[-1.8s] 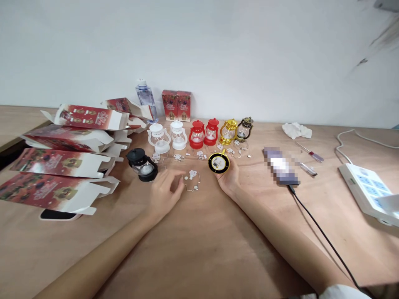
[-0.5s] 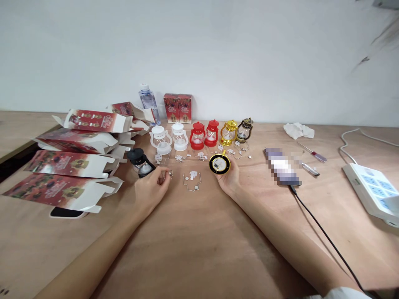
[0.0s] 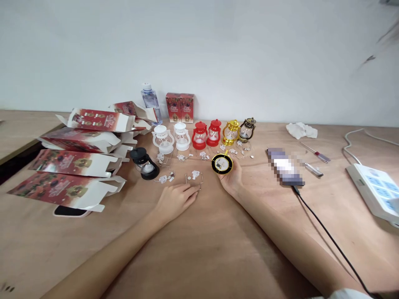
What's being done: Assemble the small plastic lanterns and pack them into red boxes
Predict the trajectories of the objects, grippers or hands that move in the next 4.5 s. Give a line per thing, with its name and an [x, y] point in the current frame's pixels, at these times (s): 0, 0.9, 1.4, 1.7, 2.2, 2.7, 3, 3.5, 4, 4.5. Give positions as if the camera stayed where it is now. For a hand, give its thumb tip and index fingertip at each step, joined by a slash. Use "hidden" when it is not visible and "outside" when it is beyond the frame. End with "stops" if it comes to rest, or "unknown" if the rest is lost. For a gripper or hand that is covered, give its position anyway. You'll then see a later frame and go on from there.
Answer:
gold plastic lantern: [223, 163] [222, 163] [222, 164] [224, 163] [242, 149] [222, 156] [226, 158] stops
left hand: [196, 192]/[197, 191] [190, 186]/[189, 189] [190, 188]/[190, 190] [200, 208]/[200, 212] [208, 231]/[205, 236] [207, 214]/[201, 219] [207, 215]/[199, 221] [203, 209]/[194, 217] [196, 170]/[188, 175] [194, 192]/[192, 191]
right hand: [229, 156]/[225, 153] [228, 156]/[225, 153] [229, 156]/[225, 153] [228, 158]/[225, 155] [249, 141]/[255, 126] [229, 151]/[233, 141] [235, 152]/[239, 144] stops

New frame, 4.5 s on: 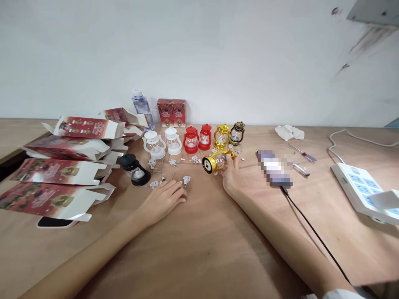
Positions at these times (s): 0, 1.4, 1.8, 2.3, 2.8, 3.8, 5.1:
gold plastic lantern: [218, 161] [207, 161] [186, 163] [183, 161] stops
red cardboard lantern box: [179, 113] [179, 113] [179, 113] [179, 113] [178, 114] [188, 194] [174, 185]
left hand: [186, 197]/[184, 196] [189, 189]/[194, 184] [188, 192]/[191, 188] [190, 200]/[194, 202] [188, 200]/[192, 201] [176, 191]/[167, 176] [171, 201]/[145, 186]
right hand: [228, 154]/[229, 149] [209, 157]/[212, 144] [184, 163]/[181, 150] [179, 111]/[178, 104] [176, 112]/[184, 104] unknown

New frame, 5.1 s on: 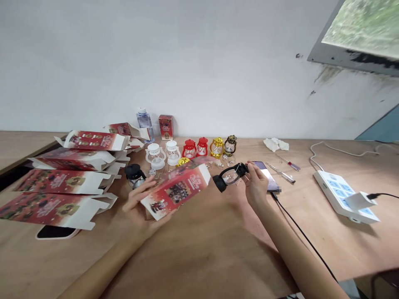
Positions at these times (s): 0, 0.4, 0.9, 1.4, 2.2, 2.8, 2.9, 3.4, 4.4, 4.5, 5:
red cardboard lantern box: [176, 191] [181, 187] [204, 191] [206, 190] [206, 192] [207, 190] [206, 190] [199, 199] [192, 218] [175, 203] [110, 126]
black plastic lantern: [230, 176] [231, 181] [234, 180] [234, 180] [234, 180] [234, 180] [234, 180] [234, 180] [234, 180] [234, 180] [242, 182]
left hand: [173, 206]/[152, 192] [179, 208]/[156, 197] [189, 232]/[190, 215] [186, 221]/[190, 200] [189, 220]/[176, 197] [180, 213]/[177, 196] [183, 214]/[175, 193] [191, 229]/[193, 209] [183, 242]/[201, 241] [159, 219]/[183, 216] [111, 120]/[119, 113]
right hand: [249, 165]/[246, 166] [238, 176]/[243, 171] [207, 209]/[200, 201] [205, 209]/[200, 198] [203, 214]/[200, 199] [209, 210]/[204, 197] [211, 207]/[204, 199] [209, 211]/[198, 205] [205, 222]/[193, 219] [211, 209]/[200, 207] [226, 182]/[237, 167]

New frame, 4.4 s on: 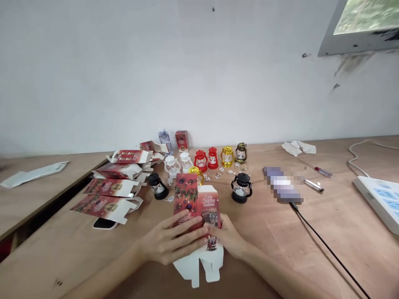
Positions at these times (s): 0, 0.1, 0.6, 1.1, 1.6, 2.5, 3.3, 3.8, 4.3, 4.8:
red cardboard lantern box: [198, 220] [182, 205] [138, 145] stops
black plastic lantern: [241, 188] [241, 188] [240, 186] [227, 196] [207, 206] [215, 221] [214, 218] [204, 208] [207, 205] [211, 203]
metal wire lantern handle: hidden hidden hidden hidden [219, 193] [227, 201] [226, 198] [243, 217] hidden hidden
left hand: [188, 239]/[204, 241] [168, 217]/[186, 216] [139, 141]/[144, 134] [185, 201]/[185, 178] [204, 217]/[200, 205] [205, 227]/[204, 216] [207, 225]/[203, 215] [200, 216]/[195, 209] unknown
right hand: [206, 223]/[198, 221] [213, 212]/[204, 211] [232, 188]/[240, 174] [222, 200]/[237, 181] [225, 201]/[222, 205] [227, 195]/[233, 201] [227, 191]/[230, 199] [232, 203]/[237, 209] [215, 192]/[214, 196] [211, 205]/[206, 193]

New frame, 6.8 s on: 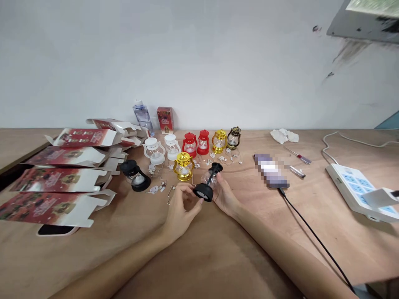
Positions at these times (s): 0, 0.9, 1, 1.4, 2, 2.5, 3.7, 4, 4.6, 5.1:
black plastic lantern: [208, 182] [226, 168] [225, 168] [219, 172] [215, 175] [215, 175] [215, 176] [215, 176] [214, 176] [217, 172]
left hand: [198, 198]/[194, 193] [199, 182]/[200, 184] [202, 182]/[204, 182] [205, 182]/[204, 182] [203, 181]/[201, 182] [204, 182]/[203, 183] [206, 182]/[203, 184] [205, 182]/[203, 184] [203, 179]/[200, 182] [208, 183]/[201, 187]
right hand: [217, 174]/[208, 178] [235, 159]/[230, 164] [233, 160]/[228, 164] [228, 164]/[219, 168] [225, 167]/[215, 171] [224, 168]/[217, 172] [223, 168]/[216, 172] [224, 168]/[216, 172] [223, 167]/[217, 171] [223, 169]/[215, 169]

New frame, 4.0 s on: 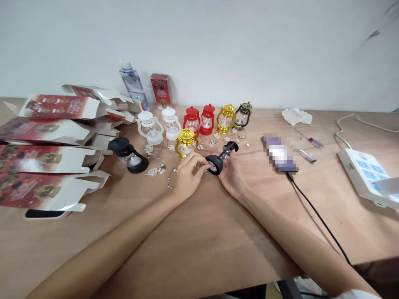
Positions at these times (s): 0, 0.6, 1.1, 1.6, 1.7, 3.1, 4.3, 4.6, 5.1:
black plastic lantern: [221, 158] [221, 158] [224, 154] [227, 155] [229, 155] [220, 155] stops
left hand: [210, 164]/[208, 167] [208, 161]/[204, 165] [214, 166]/[205, 170] [216, 171]/[210, 163] [216, 170]/[213, 163] [208, 173]/[209, 163] [210, 164]/[207, 167] [208, 165]/[203, 166] [206, 164]/[203, 166]
right hand: [233, 149]/[222, 154] [231, 148]/[223, 153] [231, 151]/[221, 150] [226, 159]/[221, 152] [227, 160]/[220, 153] [218, 161]/[215, 152] [224, 153]/[221, 151] [217, 159]/[218, 152] [214, 159]/[214, 153]

